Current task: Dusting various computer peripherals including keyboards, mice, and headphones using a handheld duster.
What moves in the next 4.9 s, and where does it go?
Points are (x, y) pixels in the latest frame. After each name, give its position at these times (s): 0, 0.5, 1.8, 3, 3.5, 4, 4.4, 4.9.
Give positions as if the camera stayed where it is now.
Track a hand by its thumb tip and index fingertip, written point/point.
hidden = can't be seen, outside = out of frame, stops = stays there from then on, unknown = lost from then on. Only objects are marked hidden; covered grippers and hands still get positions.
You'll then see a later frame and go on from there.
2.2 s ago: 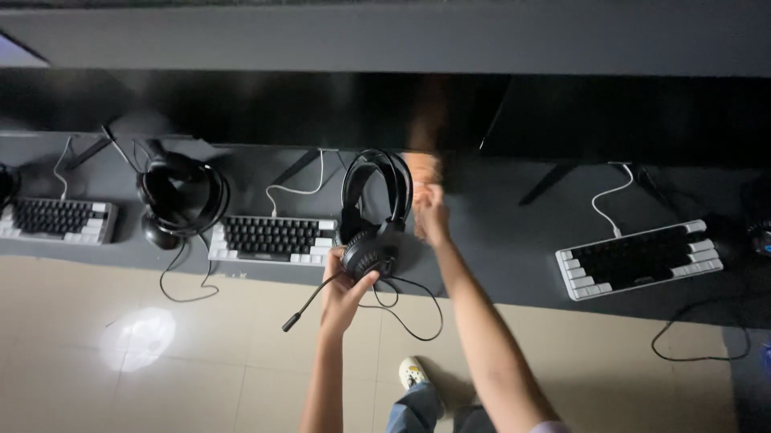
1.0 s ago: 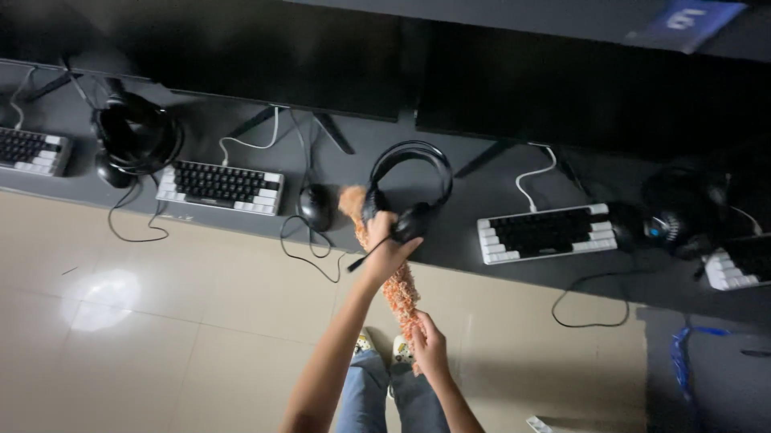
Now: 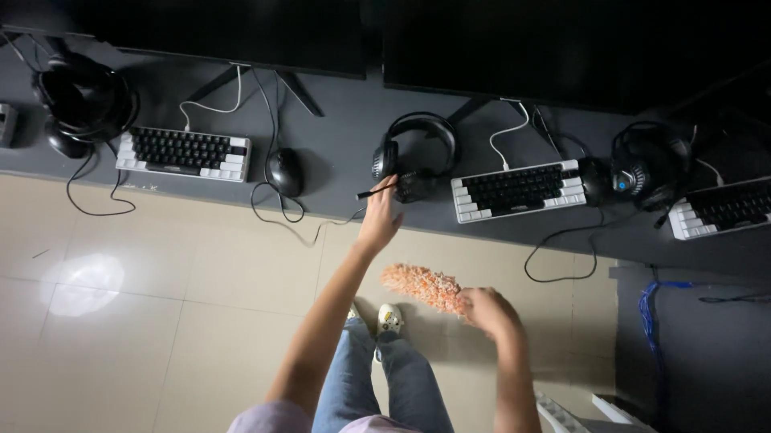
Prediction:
orange fluffy duster: (431, 289) (410, 239) (426, 140) (403, 244) (456, 284) (443, 230) (415, 219) (471, 227)
black headset with microphone: (416, 156) (681, 186) stops
black wired mouse: (286, 172) (286, 172) (407, 132) (436, 140) (435, 137) (575, 192) stops
left hand: (402, 215)/(394, 178) (338, 219)/(328, 208) (387, 189)/(387, 164) (420, 176)/(406, 148) (424, 166)/(407, 134) (427, 200)/(417, 174) (340, 200)/(327, 188) (354, 182)/(338, 168)
right hand: (465, 307)/(457, 300) (483, 288)/(470, 267) (444, 165)/(440, 158) (435, 304)/(435, 292) (497, 362)/(497, 344) (480, 315)/(480, 298) (422, 292)/(426, 275) (452, 304)/(458, 292)

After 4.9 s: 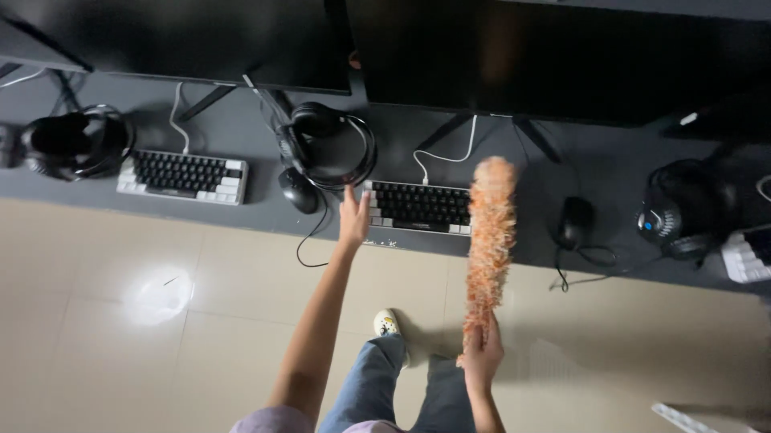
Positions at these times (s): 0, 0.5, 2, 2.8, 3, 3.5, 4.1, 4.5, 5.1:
orange fluffy duster: (489, 243) (491, 250) (536, 165) (493, 133) (451, 137) (429, 270) (327, 282) (431, 244) (466, 197)
black and white keyboard: (424, 208) (479, 212) (548, 175) (494, 148) (503, 145) (523, 202) (542, 224) (728, 235) (728, 235)
black headset with microphone: (328, 147) (328, 147) (328, 147) (328, 147) (328, 147) (328, 147) (328, 147) (328, 147) (419, 179)
left hand: (368, 196)/(352, 181) (403, 247)/(387, 186) (416, 261)/(386, 212) (423, 261)/(394, 214) (423, 259)/(394, 212) (422, 250)/(394, 202) (443, 231)/(413, 187) (424, 204)/(411, 171) (390, 207)/(391, 202)
right hand: (469, 324)/(475, 311) (479, 337)/(487, 322) (497, 234)/(502, 224) (470, 188)/(476, 177) (472, 198)/(477, 189) (450, 332)/(453, 317) (379, 351)/(373, 332) (443, 317)/(447, 298) (482, 262)/(486, 249)

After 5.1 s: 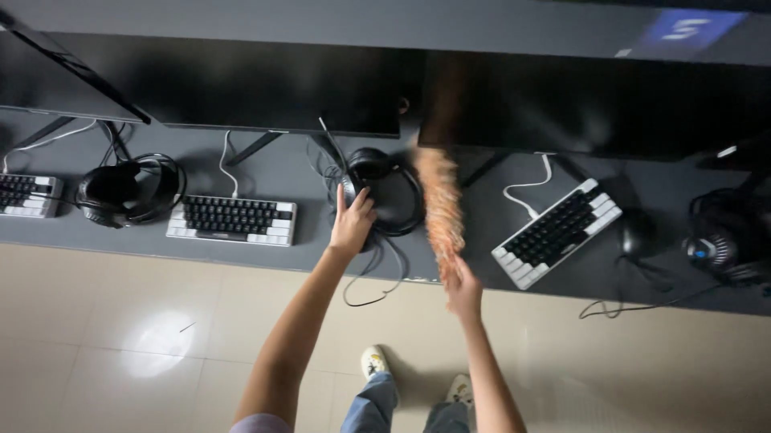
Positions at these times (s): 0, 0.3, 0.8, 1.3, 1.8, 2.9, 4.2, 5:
orange fluffy duster: (441, 207) (505, 183) (464, 182) (456, 241) (395, 304) (419, 282) (459, 175) (450, 241)
black headset with microphone: (381, 192) (387, 187) (385, 187) (424, 217) (475, 255) (575, 286) stops
black wired mouse: (306, 190) (306, 190) (306, 190) (306, 190) (306, 190) (338, 215) (366, 267) (391, 278)
left hand: (368, 219)/(369, 214) (359, 227)/(367, 220) (366, 247)/(368, 238) (391, 263)/(396, 253) (431, 259)/(435, 255) (365, 224)/(352, 201) (380, 265)/(365, 249) (391, 263)/(379, 248)
right hand: (458, 269)/(462, 256) (478, 215)/(491, 203) (457, 214)/(460, 202) (474, 315)/(481, 296) (434, 365)/(435, 347) (491, 362)/(482, 335) (447, 197)/(452, 188) (454, 316)/(456, 303)

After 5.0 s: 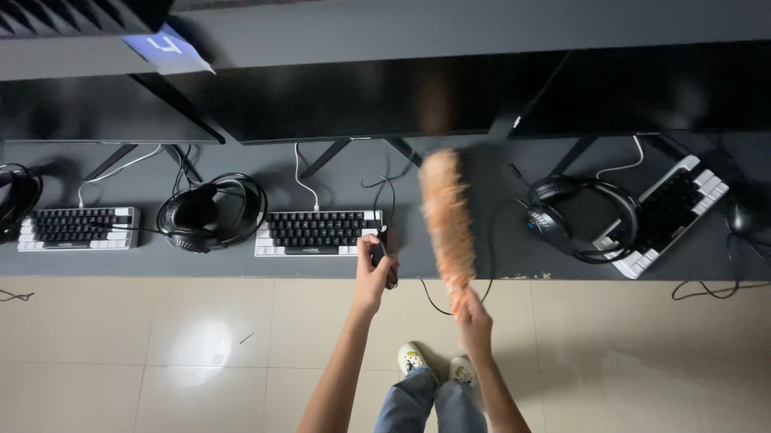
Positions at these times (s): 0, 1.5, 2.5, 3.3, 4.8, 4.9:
orange fluffy duster: (448, 226) (452, 234) (410, 243) (488, 235) (423, 164) (420, 162)
black wired mouse: (384, 256) (501, 239) stops
black and white keyboard: (318, 233) (318, 233) (318, 233) (380, 244) (334, 256) (336, 244)
left hand: (392, 255)/(379, 242) (407, 254)/(390, 233) (290, 229)/(268, 221) (374, 263)/(356, 209) (384, 296)/(347, 250) (383, 291)/(344, 248)
right hand: (462, 299)/(463, 286) (504, 311)/(498, 288) (410, 325)/(417, 305) (476, 332)/(481, 310) (417, 196)/(422, 178) (416, 210)/(416, 188)

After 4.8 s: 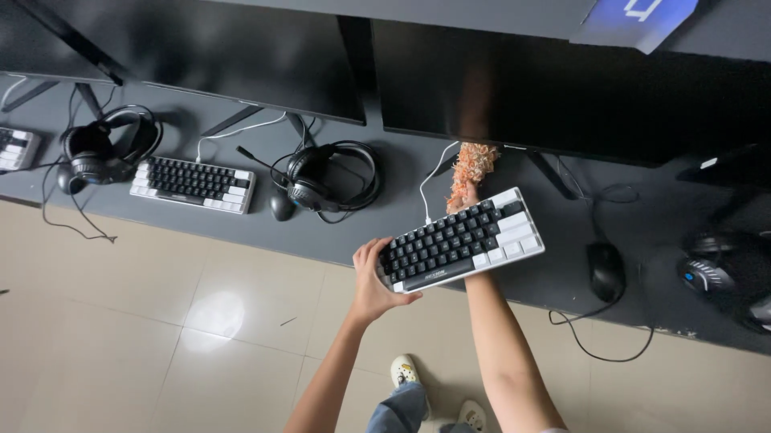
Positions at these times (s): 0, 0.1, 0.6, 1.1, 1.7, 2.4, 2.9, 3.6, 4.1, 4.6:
orange fluffy duster: (471, 168) (470, 165) (455, 157) (347, 263) (338, 268) (428, 221) (459, 183) (451, 186) (443, 261) (337, 348)
black and white keyboard: (459, 243) (462, 229) (469, 221) (474, 281) (443, 288) (552, 301) stops
black headset with microphone: (333, 177) (333, 177) (333, 177) (333, 177) (333, 177) (316, 229) (236, 226) (190, 241) (328, 257) (393, 260)
left hand: (417, 294)/(388, 240) (417, 289)/(386, 237) (415, 286)/(382, 237) (421, 278)/(391, 233) (434, 276)/(411, 229) (352, 242)/(354, 229) (348, 258)/(347, 240) (356, 265)/(356, 246) (388, 265)/(403, 252) (417, 269)/(429, 258)
right hand: (459, 200)/(466, 183) (456, 214)/(460, 191) (452, 175)/(452, 157) (400, 343)/(392, 318) (394, 334)/(387, 330) (446, 299)/(450, 276) (449, 218)/(457, 199) (451, 219)/(451, 209) (454, 337)/(457, 321) (393, 404)/(388, 386)

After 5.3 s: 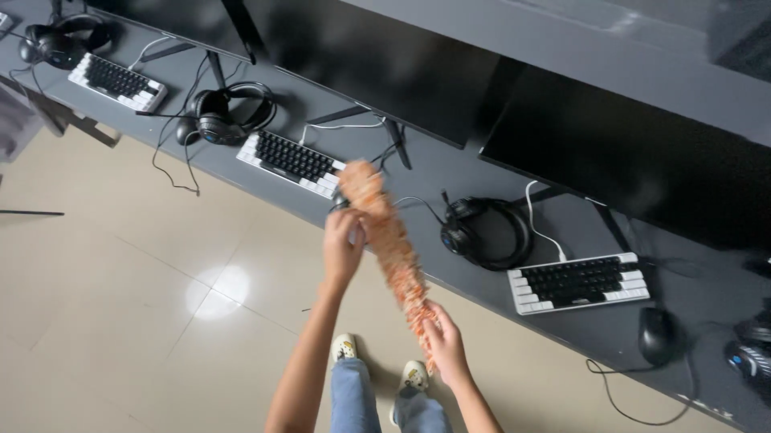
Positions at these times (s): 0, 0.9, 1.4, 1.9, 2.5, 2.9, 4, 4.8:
orange fluffy duster: (392, 250) (417, 261) (469, 215) (469, 171) (484, 163) (420, 171) (402, 265) (424, 251)
black wired mouse: (341, 202) (377, 205) (417, 206) (377, 183) (380, 174) (381, 181) hidden (478, 251)
left hand: (360, 228)/(365, 217) (395, 241)/(394, 211) (424, 239)/(417, 203) (376, 203)/(378, 193) (379, 196)/(382, 188) (379, 196)/(383, 185) (402, 217)/(387, 196) (361, 225)/(348, 203)
right hand: (425, 321)/(423, 303) (439, 336)/(441, 320) (461, 284)/(471, 273) (452, 210)/(459, 197) (470, 182)/(477, 170) (445, 235)/(445, 220) (424, 349)/(424, 333) (413, 329)/(422, 315)

